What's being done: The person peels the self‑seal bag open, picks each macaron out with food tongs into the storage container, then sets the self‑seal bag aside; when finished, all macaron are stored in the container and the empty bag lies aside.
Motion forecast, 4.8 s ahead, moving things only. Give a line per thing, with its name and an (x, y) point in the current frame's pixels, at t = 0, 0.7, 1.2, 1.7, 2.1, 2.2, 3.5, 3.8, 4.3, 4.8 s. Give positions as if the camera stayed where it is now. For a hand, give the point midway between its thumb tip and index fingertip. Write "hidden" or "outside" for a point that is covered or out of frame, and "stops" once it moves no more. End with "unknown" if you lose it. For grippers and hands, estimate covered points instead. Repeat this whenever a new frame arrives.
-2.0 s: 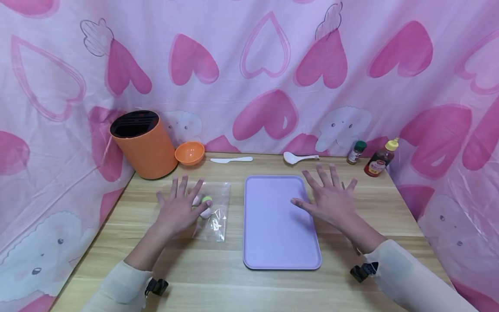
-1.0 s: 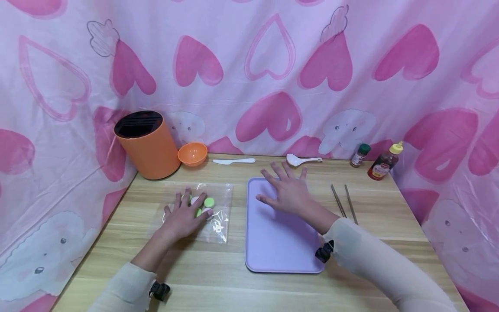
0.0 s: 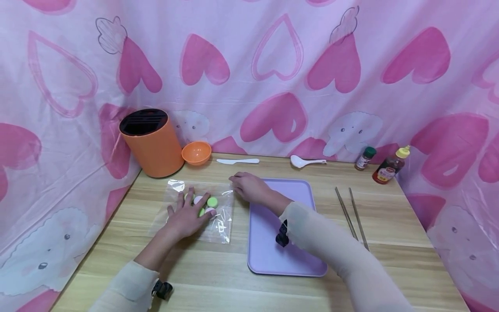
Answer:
right hand: (231, 184) (230, 188) (234, 189) (238, 190) (229, 200) (228, 202) (236, 207) (231, 214) (230, 220) (234, 222)

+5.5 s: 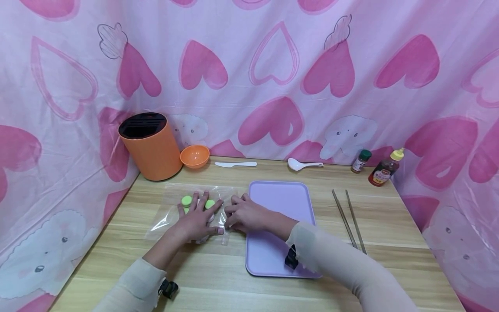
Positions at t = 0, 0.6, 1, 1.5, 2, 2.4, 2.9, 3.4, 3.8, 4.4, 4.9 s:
right hand: (227, 232) (239, 234) (232, 227) (232, 227) (232, 227) (232, 227) (233, 227) (233, 226) (240, 221) (284, 208) (316, 208)

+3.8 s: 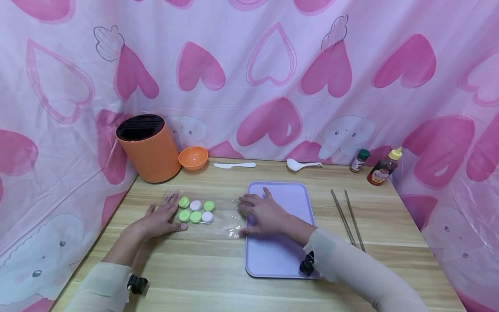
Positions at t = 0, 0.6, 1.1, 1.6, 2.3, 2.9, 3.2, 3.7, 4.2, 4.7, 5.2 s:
metal food tongs: (348, 223) (348, 223) (348, 223) (348, 223) (350, 224) (335, 206) (322, 203) (293, 206) (271, 210) (256, 208) (244, 206)
right hand: (239, 222) (284, 209) (315, 208) (337, 213) (351, 225) (338, 211) (323, 205) (292, 209) (268, 214) (252, 212) (243, 209)

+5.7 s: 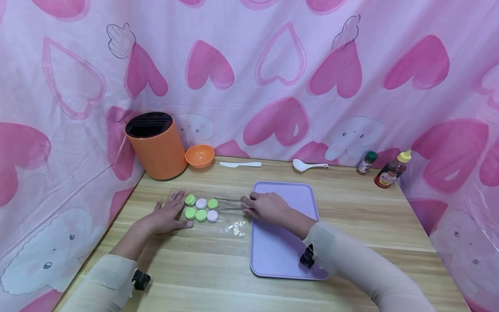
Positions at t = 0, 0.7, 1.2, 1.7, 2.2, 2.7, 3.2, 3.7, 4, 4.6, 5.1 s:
metal food tongs: (247, 205) (260, 202) (280, 202) (298, 199) (298, 199) (299, 199) (283, 203) (261, 212) (251, 212) (247, 212) (247, 212)
green macaron: (213, 204) (225, 200) (244, 198) (263, 192) stops
right hand: (243, 208) (256, 205) (276, 205) (294, 201) (294, 202) (295, 200) (281, 206) (259, 215) (250, 215) (245, 216) (244, 216)

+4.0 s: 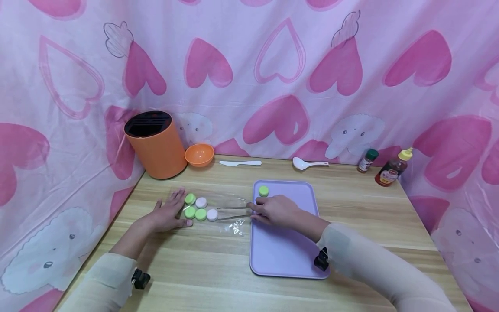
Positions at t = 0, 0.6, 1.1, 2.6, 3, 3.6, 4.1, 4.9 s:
metal food tongs: (250, 211) (246, 211) (246, 211) (290, 197) (305, 196) (308, 199) (308, 199) (293, 196)
pale pink macaron: (212, 214) (212, 214) (213, 214) (255, 191) (270, 188) (275, 191) stops
right hand: (250, 214) (245, 215) (243, 215) (288, 200) (302, 199) (305, 202) (305, 202) (291, 199)

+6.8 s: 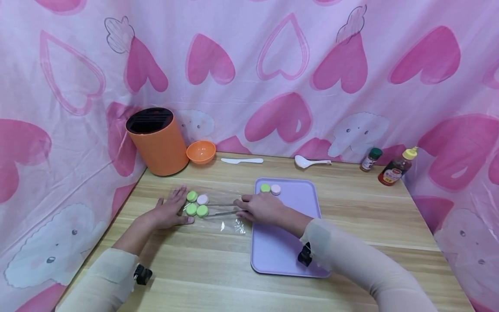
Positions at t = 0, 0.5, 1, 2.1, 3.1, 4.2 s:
metal food tongs: (239, 208) (247, 204) (267, 199) (317, 195) (322, 200) (310, 196)
green macaron: (202, 211) (210, 206) (230, 197) (281, 184) (287, 189) (287, 189)
right hand: (237, 211) (245, 208) (266, 203) (317, 198) (322, 203) (307, 200)

